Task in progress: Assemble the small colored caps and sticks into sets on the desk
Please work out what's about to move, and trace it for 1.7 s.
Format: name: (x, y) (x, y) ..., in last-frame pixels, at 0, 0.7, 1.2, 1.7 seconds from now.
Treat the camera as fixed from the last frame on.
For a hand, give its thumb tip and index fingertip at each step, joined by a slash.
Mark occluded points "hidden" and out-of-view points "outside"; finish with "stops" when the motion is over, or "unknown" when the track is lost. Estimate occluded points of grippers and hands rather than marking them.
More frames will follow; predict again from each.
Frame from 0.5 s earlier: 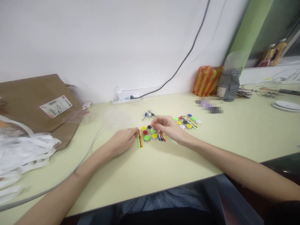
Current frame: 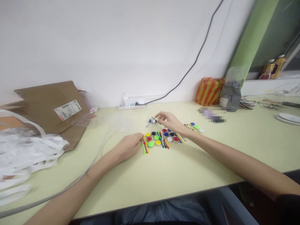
white cap: (153, 121) (153, 121) (153, 121) (149, 128)
black stick: (156, 120) (155, 121) (155, 121) (152, 131)
left hand: (141, 140)/(140, 145) (140, 137)/(144, 139) (140, 133)/(144, 132) (148, 136)/(149, 126)
right hand: (158, 121)/(155, 118) (155, 120)/(156, 120) (158, 120)/(157, 119) (153, 131)/(154, 132)

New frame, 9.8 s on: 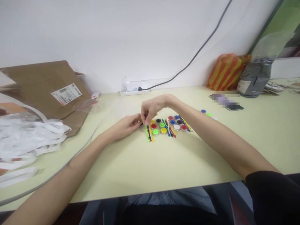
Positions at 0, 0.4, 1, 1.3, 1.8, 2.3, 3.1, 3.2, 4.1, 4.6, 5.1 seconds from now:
white cap: hidden hidden hidden hidden hidden (159, 102) (134, 109) (131, 108) (132, 107) (133, 110) (135, 111)
white stick: hidden hidden hidden hidden hidden hidden (135, 108) (133, 108) (131, 102) (132, 103) (134, 105)
left hand: (142, 124)/(142, 125) (142, 124)/(143, 124) (142, 123)/(142, 125) (142, 124)/(141, 125) (142, 124)/(142, 125) (141, 119)/(144, 118) (140, 113)/(136, 113) (138, 111)/(134, 113) (137, 110)/(133, 108) (139, 111)/(138, 111) (141, 116)/(140, 116)
right hand: (148, 129)/(148, 125) (148, 128)/(148, 124) (143, 124)/(145, 122) (144, 120)/(145, 122) (151, 110)/(150, 110) (165, 106)/(162, 104) (137, 114)/(136, 118) (136, 113)/(129, 111) (135, 109)/(135, 107) (133, 109)/(137, 110) (137, 111)/(143, 111)

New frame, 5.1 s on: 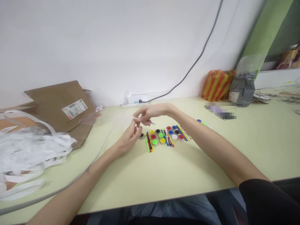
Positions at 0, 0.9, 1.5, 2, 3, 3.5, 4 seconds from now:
white cap: (137, 124) (139, 126) (134, 124) (136, 125) (141, 140) stops
white stick: (136, 118) (146, 136) (146, 141) (148, 143) stops
blue stick: (152, 123) (152, 123) (152, 123) (152, 123) (152, 123) (152, 123) (147, 119)
left hand: (142, 128)/(142, 127) (142, 127)/(139, 125) (138, 124)/(136, 122) (139, 125)/(138, 123) (144, 144)/(142, 141) (144, 138)/(137, 138) (139, 128)/(135, 134)
right hand: (139, 124)/(144, 124) (146, 131)/(147, 132) (147, 134)/(147, 133) (147, 136)/(146, 135) (146, 127)/(147, 127) (151, 122)/(150, 120) (151, 121)/(149, 118)

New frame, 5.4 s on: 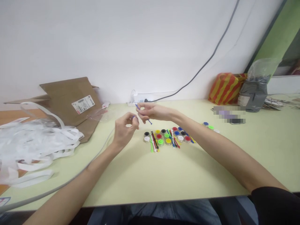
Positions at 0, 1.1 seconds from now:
blue cap: (138, 107) (142, 130)
blue stick: (145, 116) (154, 140)
left hand: (138, 118)/(139, 121) (144, 132)/(143, 131)
right hand: (139, 113)/(142, 113) (152, 136)/(156, 136)

